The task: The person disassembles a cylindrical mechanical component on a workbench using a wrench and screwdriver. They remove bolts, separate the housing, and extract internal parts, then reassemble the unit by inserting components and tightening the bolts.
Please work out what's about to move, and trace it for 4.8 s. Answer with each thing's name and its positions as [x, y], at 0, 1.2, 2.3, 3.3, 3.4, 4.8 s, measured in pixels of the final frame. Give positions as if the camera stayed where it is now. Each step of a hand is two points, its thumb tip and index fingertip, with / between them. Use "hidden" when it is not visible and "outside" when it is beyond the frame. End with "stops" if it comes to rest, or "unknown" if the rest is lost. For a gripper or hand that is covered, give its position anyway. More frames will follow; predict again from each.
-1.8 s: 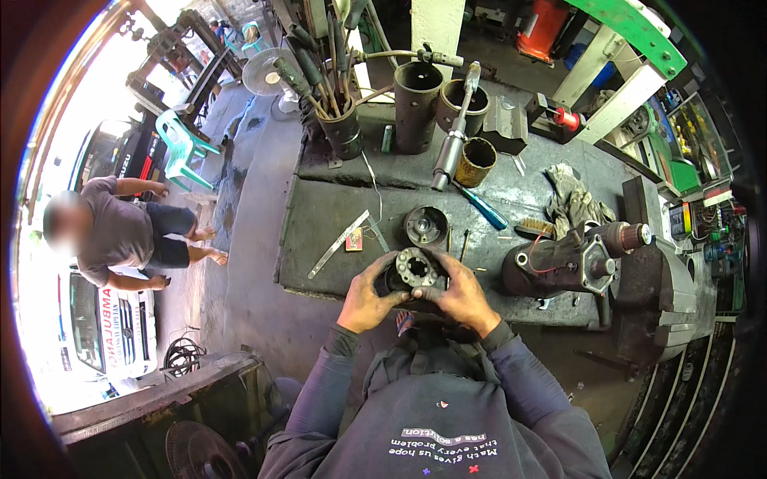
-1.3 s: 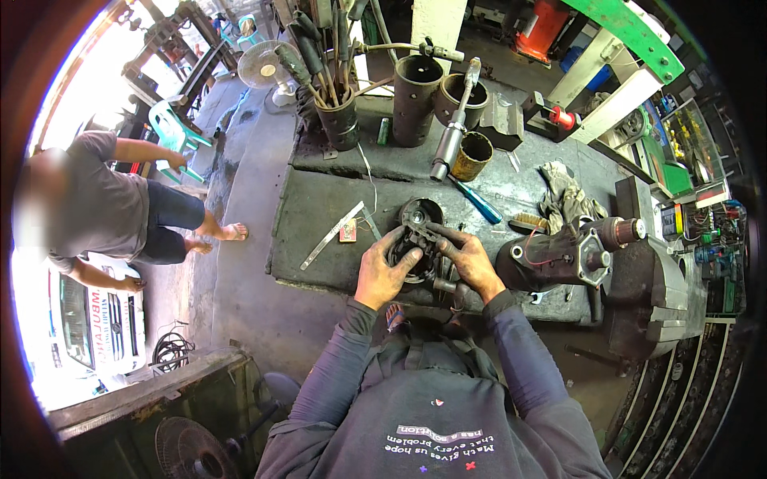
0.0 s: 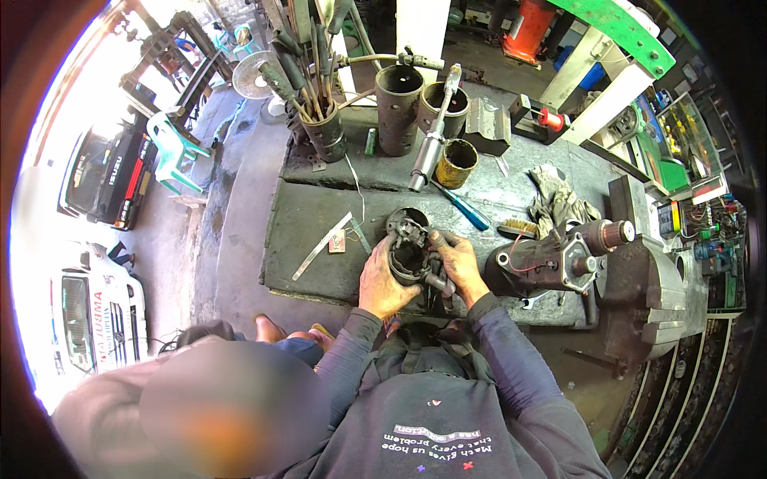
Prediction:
cylindrical motor casing with brush holder and cable: [410, 256] [400, 316] [387, 346] [375, 341] [374, 342] [366, 319]
left hand: [419, 289]/[385, 234] [387, 308]/[403, 286] [333, 334]/[391, 315] [317, 314]/[406, 316] [318, 314]/[407, 316] [333, 303]/[381, 292]
right hand: [430, 231]/[424, 235] [440, 260]/[421, 267] [428, 273]/[415, 283] [415, 268]/[405, 279] [416, 269]/[408, 279] [424, 295]/[414, 298]

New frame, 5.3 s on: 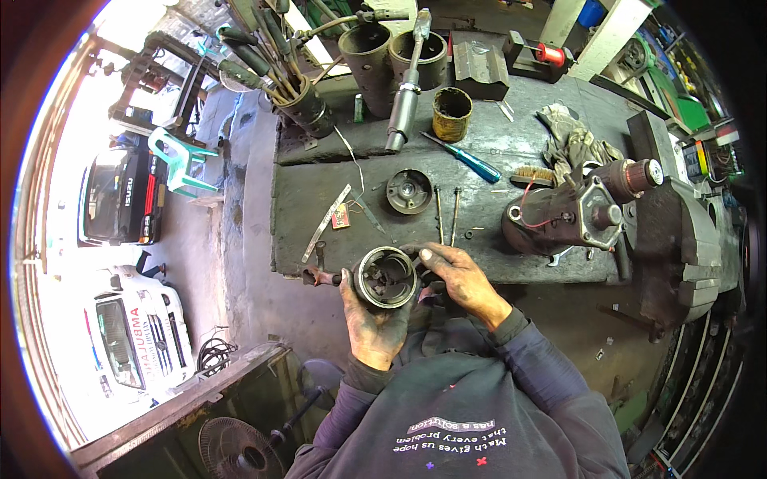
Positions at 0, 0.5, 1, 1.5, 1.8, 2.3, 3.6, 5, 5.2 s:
cylindrical motor casing with brush holder and cable: [386, 278] [362, 264] [346, 231] stops
motor armature with copper commutator: [630, 178] [630, 178] [630, 178] [630, 178] [630, 178] [631, 179] [692, 195] [451, 255] [460, 229]
left hand: [342, 273]/[375, 257] [361, 261]/[349, 250] [377, 244]/[325, 230] [334, 268]/[284, 260] [584, 269]/[547, 185] [606, 227]/[582, 152] [606, 191]/[583, 153] [349, 265]/[334, 252] [406, 224]/[389, 180]
right hand: [419, 256]/[404, 253] [433, 275]/[424, 264] [520, 322]/[513, 301] [618, 245]/[630, 207] [592, 220]/[596, 163] [594, 231]/[594, 172] [679, 203]/[637, 170] [446, 249]/[450, 250] [449, 222]/[458, 223]

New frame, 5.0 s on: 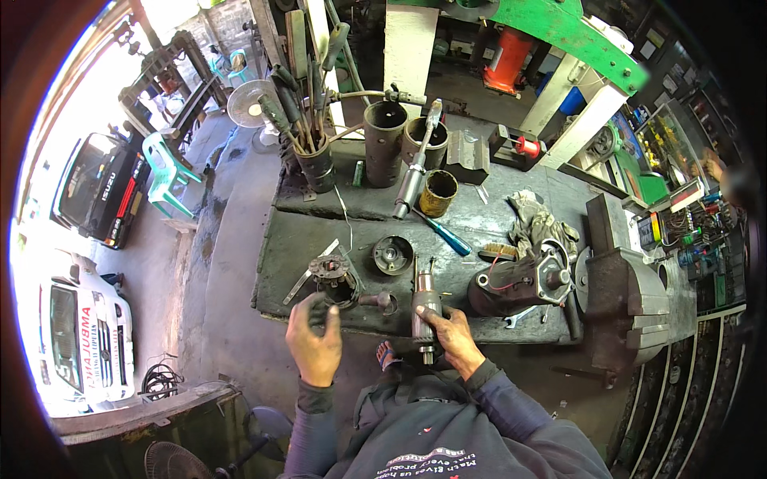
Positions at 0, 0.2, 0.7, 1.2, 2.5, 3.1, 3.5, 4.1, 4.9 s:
motor armature with copper commutator: [425, 311] [435, 291] [403, 225] [409, 233] [407, 240] stops
round metal end cap: [393, 255] [393, 255] [368, 236] [381, 261] [373, 259] stops
T-shaped socket wrench: hidden hidden hidden hidden [598, 287] [594, 268] [585, 280] [601, 301] [577, 283]
left hand: [337, 310]/[324, 296] [388, 282]/[380, 241] [380, 273]/[373, 234] [390, 280]/[377, 250] [489, 298]/[479, 275] [538, 307]/[549, 266] [562, 295]/[562, 279] [556, 304]/[558, 288] [547, 289]/[557, 265]
right hand: [420, 308]/[421, 310] [424, 285]/[429, 287] [394, 241]/[414, 227] [399, 262]/[401, 239] [595, 288]/[584, 284] [585, 289]/[595, 283] [578, 289]/[588, 262] [621, 243]/[588, 248] [559, 287]/[565, 257]

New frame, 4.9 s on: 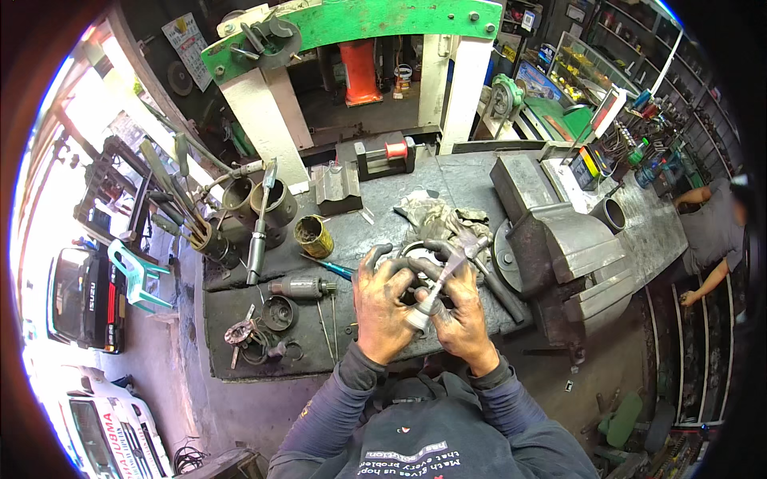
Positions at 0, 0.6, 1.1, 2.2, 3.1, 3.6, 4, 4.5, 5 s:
starter motor gear housing with red wire: [415, 291] [414, 290] [395, 280] [426, 284] [411, 285] [394, 302] [390, 303] [334, 319] [334, 319]
T-shaped socket wrench: [439, 285] [429, 283] [412, 279] [468, 268] [461, 220] [460, 219] [495, 223] [485, 219] [388, 246]
left hand: [420, 298]/[420, 271] [418, 298]/[418, 279] [401, 293]/[396, 271] [428, 302]/[421, 279] [446, 280]/[432, 255] [447, 288]/[436, 260] [450, 294]/[442, 270] [380, 295]/[367, 284] [344, 323]/[339, 317]
right hand: [414, 298]/[413, 263] [412, 294]/[411, 256] [401, 291]/[403, 252] [443, 276]/[441, 252] [464, 233]/[453, 219] [456, 220]/[445, 219] [495, 200]/[502, 210] [480, 217]/[480, 203] [397, 252]/[397, 240]

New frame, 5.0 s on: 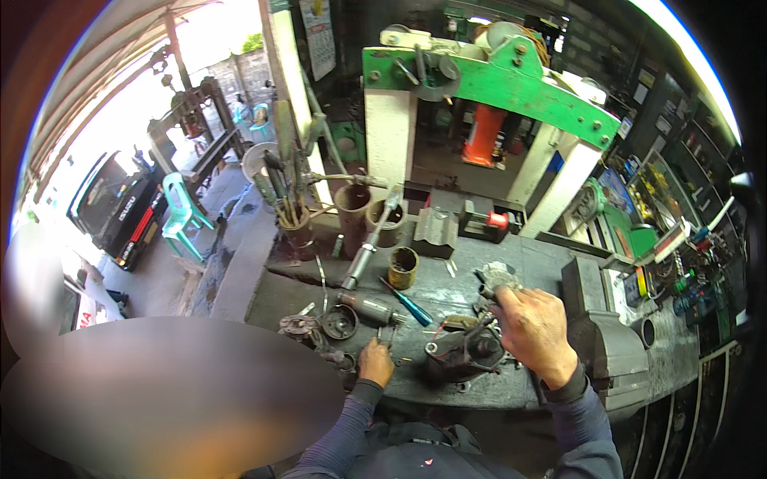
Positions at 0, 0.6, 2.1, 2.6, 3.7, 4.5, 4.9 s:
starter motor gear housing with red wire: [469, 351] [467, 365] [503, 346] [488, 356] stops
T-shaped socket wrench: [494, 305] [496, 289] [501, 298] [502, 288] [495, 310] [498, 314] [496, 305]
left hand: [390, 353]/[386, 346] [509, 353]/[496, 312] [494, 316]/[490, 290] [482, 314]/[489, 290] [470, 323]/[478, 303] [470, 323]/[476, 303] [477, 332]/[478, 316]
right hand: [498, 312]/[504, 303] [497, 311]/[506, 278] [499, 311]/[497, 295] [493, 307]/[492, 293] [479, 317]/[484, 301] stops

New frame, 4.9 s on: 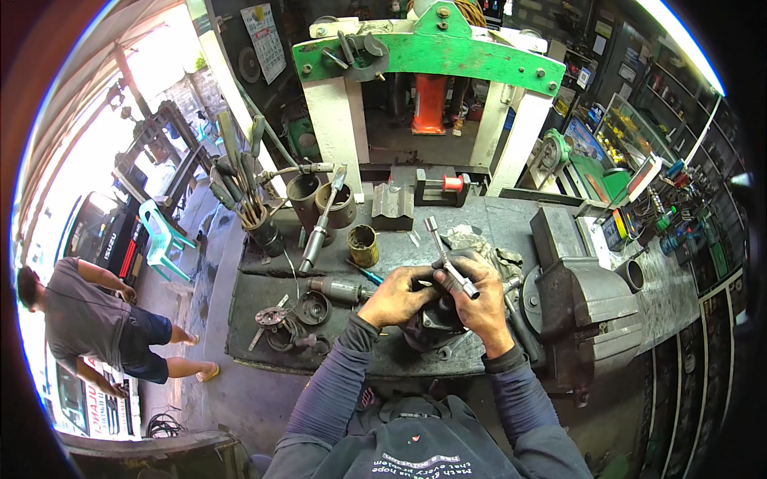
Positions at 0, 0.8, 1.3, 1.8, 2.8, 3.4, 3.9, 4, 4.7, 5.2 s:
starter motor gear housing with red wire: [435, 319] [437, 312] [426, 314] [419, 316] [423, 317] [417, 313] [428, 300] [431, 297] [415, 328] [426, 321]
T-shaped socket wrench: [449, 263] [497, 272] [450, 311] [437, 305] [427, 301] [431, 297] [469, 329] [436, 332] [431, 307] [445, 312]
short housing bolt: hidden hidden hidden hidden [401, 239] [365, 336] [359, 327] [359, 327] hidden hidden
left hand: [438, 294]/[438, 279] [447, 287]/[446, 272] [451, 287]/[440, 276] [454, 285]/[444, 273] [459, 281]/[443, 272] [368, 334]/[358, 323] [457, 337]/[462, 298] [460, 335]/[465, 301] [422, 329]/[422, 314] [424, 328]/[426, 311]
right hand: [436, 277]/[440, 265] [479, 277]/[478, 262] [435, 320]/[437, 296] [443, 319]/[435, 295] [450, 326]/[432, 292] [442, 317]/[444, 296] [414, 337]/[433, 307] [400, 341]/[421, 328] [408, 308]/[415, 274] [457, 296]/[455, 282]

